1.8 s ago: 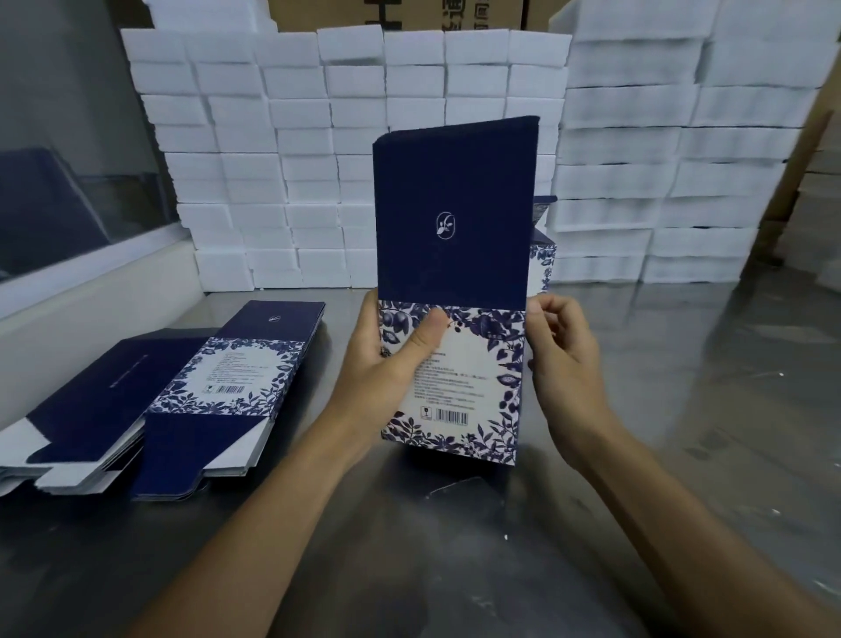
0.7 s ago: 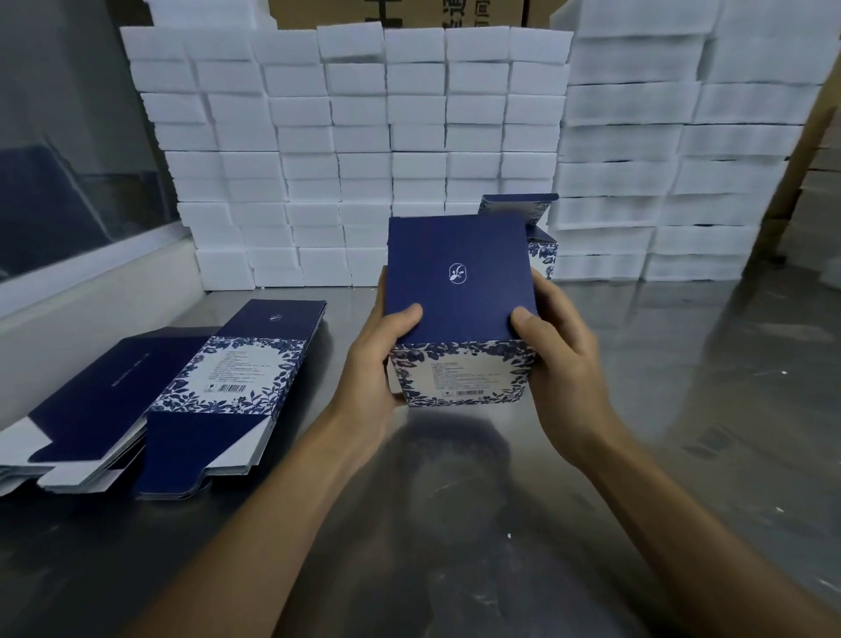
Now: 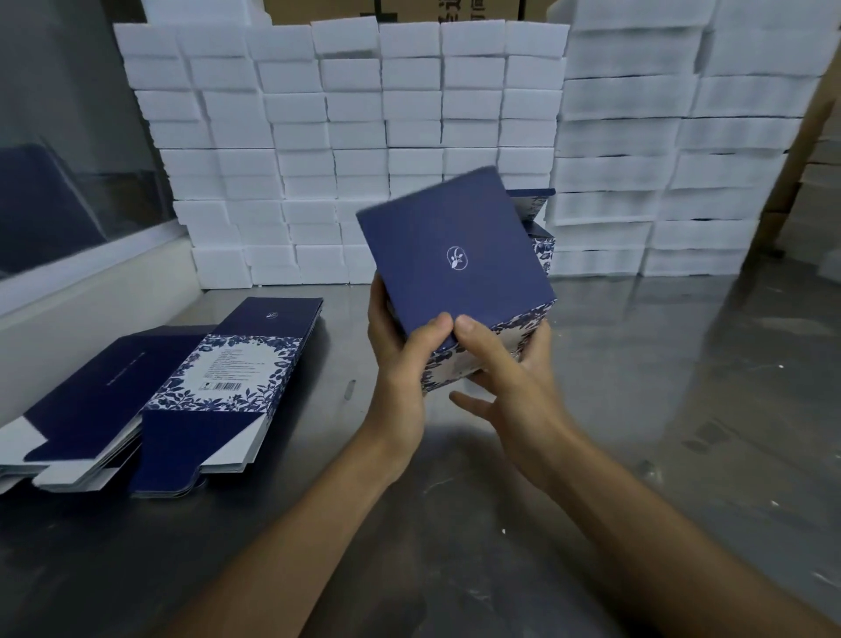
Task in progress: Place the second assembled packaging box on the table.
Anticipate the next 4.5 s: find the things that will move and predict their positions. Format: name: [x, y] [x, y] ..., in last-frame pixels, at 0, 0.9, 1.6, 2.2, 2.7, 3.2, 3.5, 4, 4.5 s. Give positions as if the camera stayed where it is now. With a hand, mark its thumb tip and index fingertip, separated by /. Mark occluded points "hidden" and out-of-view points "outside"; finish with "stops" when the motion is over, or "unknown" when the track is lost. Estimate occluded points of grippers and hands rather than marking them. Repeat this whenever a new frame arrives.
navy floral packaging box: [457, 280] [441, 291] [472, 284] [448, 292] [448, 282] [440, 359] [448, 365] [452, 369] [451, 372]
left hand: [458, 323]/[432, 290] [400, 305]/[401, 274] [393, 283]/[352, 256] [411, 291]/[376, 277] [492, 359]/[392, 238] [459, 331]/[424, 258] [471, 338]/[440, 262] [441, 344]/[421, 290] [411, 326]/[409, 290]
right hand: [452, 332]/[488, 299] [505, 287]/[475, 300] [538, 284]/[512, 284] [503, 303]/[493, 299] [484, 309]/[490, 282] [470, 308]/[467, 292] [472, 312]/[466, 305] [479, 319]/[475, 316] [503, 302]/[501, 299]

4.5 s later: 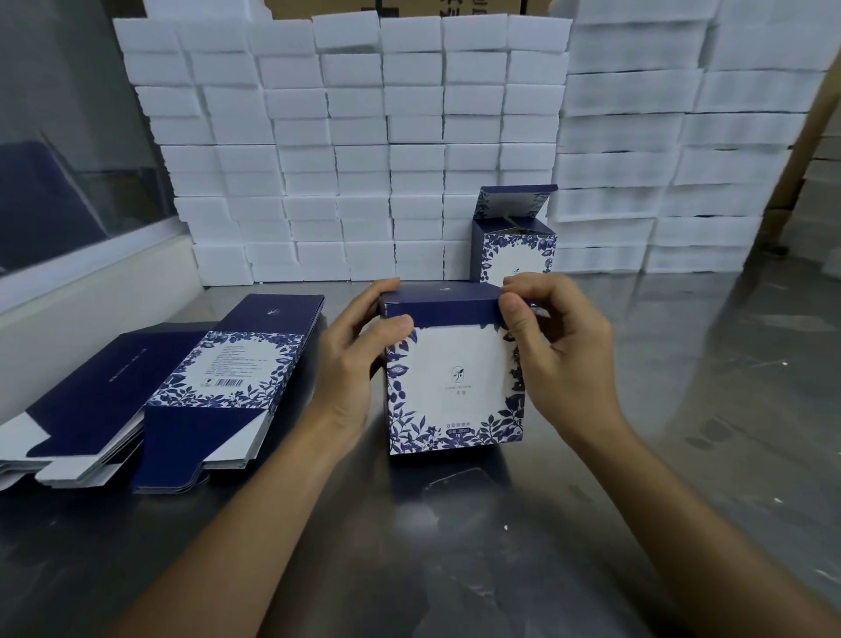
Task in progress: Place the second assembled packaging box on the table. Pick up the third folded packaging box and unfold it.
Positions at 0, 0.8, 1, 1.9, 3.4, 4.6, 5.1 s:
navy floral packaging box: [453, 368] [494, 334] [534, 322] [594, 259] [572, 261] stops
navy floral packaging box: [185, 375] [185, 375] [185, 375] [185, 375] [185, 375] [187, 354] [364, 347]
left hand: [414, 322]/[411, 286] [454, 340]/[440, 297] [469, 366]/[465, 335] [455, 351]/[444, 347] [428, 373]/[414, 377] [278, 358]/[288, 343] [440, 381]/[456, 322]
right hand: [506, 298]/[504, 295] [448, 358]/[543, 275] [479, 346]/[581, 273] [551, 274]/[623, 237] [484, 368]/[488, 380] [481, 361]/[485, 375] [454, 340]/[440, 350]

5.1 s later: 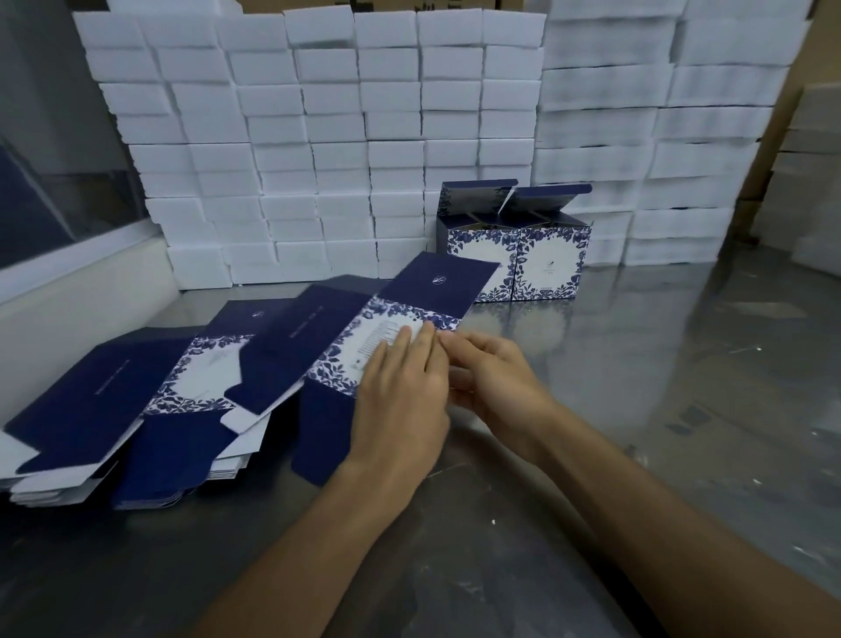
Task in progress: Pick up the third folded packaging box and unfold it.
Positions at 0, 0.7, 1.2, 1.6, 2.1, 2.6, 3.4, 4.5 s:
navy floral packaging box: [348, 347] [463, 350] [452, 350] [422, 339] [423, 324] [427, 314] [427, 307] [428, 281]
left hand: [424, 378]/[438, 318] [424, 414]/[396, 328] [413, 375]/[398, 315] [371, 321]/[400, 320] [380, 288]/[390, 286] [324, 285]/[354, 299] [322, 294]/[353, 301] [395, 327]/[405, 365]
right hand: [437, 336]/[423, 347] [547, 325]/[532, 331] [533, 301]/[532, 292] [488, 299]/[502, 252] [467, 313]/[471, 347] [537, 271]/[543, 272] [468, 328]/[469, 310] [416, 351]/[423, 394]

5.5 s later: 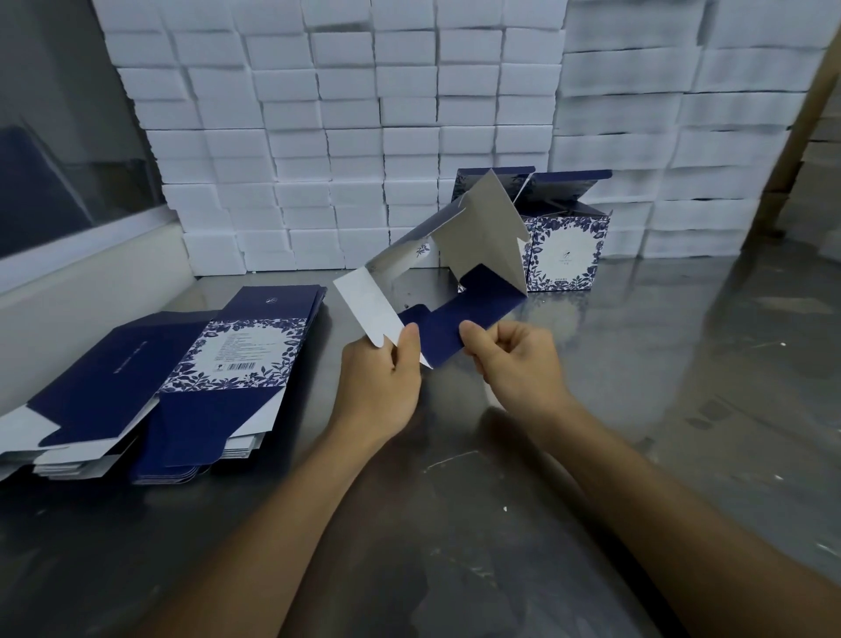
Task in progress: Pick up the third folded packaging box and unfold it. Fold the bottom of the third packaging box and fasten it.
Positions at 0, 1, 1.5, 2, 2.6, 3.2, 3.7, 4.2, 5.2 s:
navy floral packaging box: [440, 276] [429, 291] [440, 312] [453, 324] [433, 308] [436, 306] [442, 328] [446, 334] [467, 317]
left hand: [406, 319]/[400, 363] [391, 324]/[384, 362] [407, 270]/[396, 257] [404, 261]/[411, 279] [370, 253]/[383, 288] [330, 254]/[369, 284] [381, 277]/[403, 260] [394, 283]/[375, 317] [409, 307]/[385, 334]
right hand: [464, 320]/[478, 361] [534, 283]/[514, 263] [499, 287]/[494, 251] [505, 281]/[505, 289] [498, 287]/[498, 293] [515, 282]/[511, 284] [503, 284]/[496, 270] [500, 280]/[512, 317] [530, 268]/[530, 311]

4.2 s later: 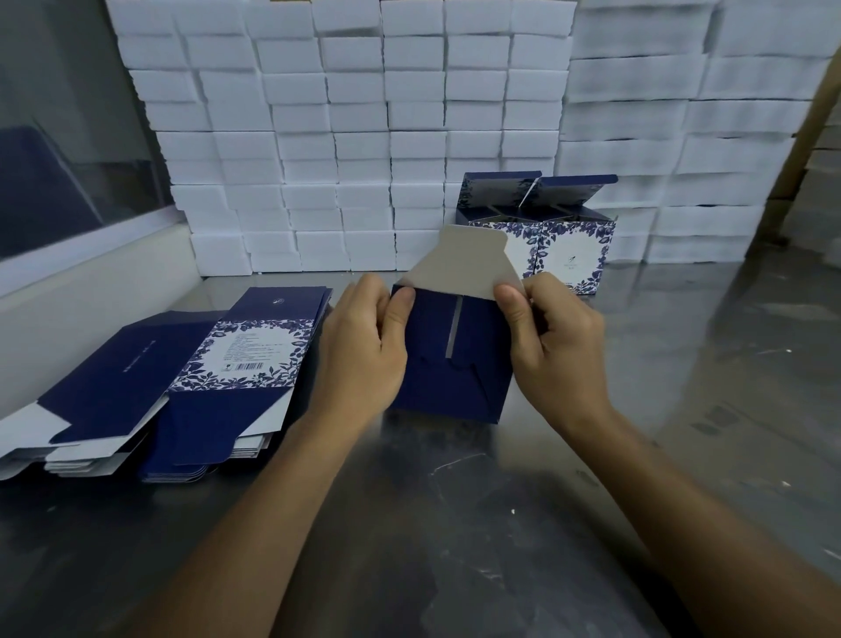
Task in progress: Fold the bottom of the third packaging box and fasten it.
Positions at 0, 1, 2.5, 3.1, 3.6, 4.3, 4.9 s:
navy floral packaging box: [455, 337] [476, 320] [472, 325] [469, 332] [467, 335] stops
left hand: [404, 285]/[384, 319] [419, 310]/[395, 336] [438, 320]/[420, 261] [427, 278]/[420, 245] [450, 296]/[449, 271] [443, 294]/[453, 282] [416, 282]/[426, 273]
right hand: [509, 284]/[521, 320] [539, 272]/[539, 315] [525, 286]/[518, 272] [497, 294]/[508, 272] [479, 296]/[488, 277] [477, 301]/[480, 283] [517, 277]/[506, 273]

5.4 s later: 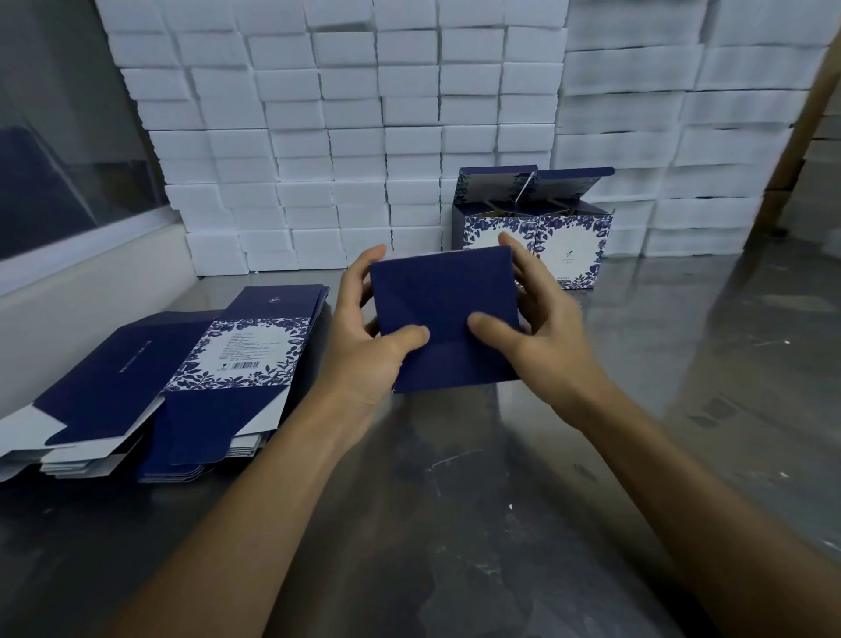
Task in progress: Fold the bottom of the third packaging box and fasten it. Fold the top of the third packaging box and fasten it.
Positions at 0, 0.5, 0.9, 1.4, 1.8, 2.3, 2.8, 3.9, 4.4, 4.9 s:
navy floral packaging box: [445, 318] [453, 317] [445, 312] [452, 290] [442, 292] [433, 288] [429, 259] [461, 260] [472, 265] [475, 265]
left hand: [426, 326]/[388, 242] [436, 318]/[395, 246] [427, 316]/[381, 239] [374, 300]/[384, 271] [372, 284]/[374, 286] [384, 282]/[380, 275] [442, 303]/[376, 261] [436, 367]/[356, 256] [445, 369]/[362, 260] [450, 372]/[368, 261]
right hand: [471, 316]/[496, 238] [462, 319]/[512, 257] [488, 280]/[503, 255] [522, 259]/[519, 256] [530, 259]/[511, 266] [517, 266]/[478, 291] [502, 300]/[491, 307] [465, 308]/[481, 364] [499, 295]/[513, 344] [511, 299]/[524, 334]

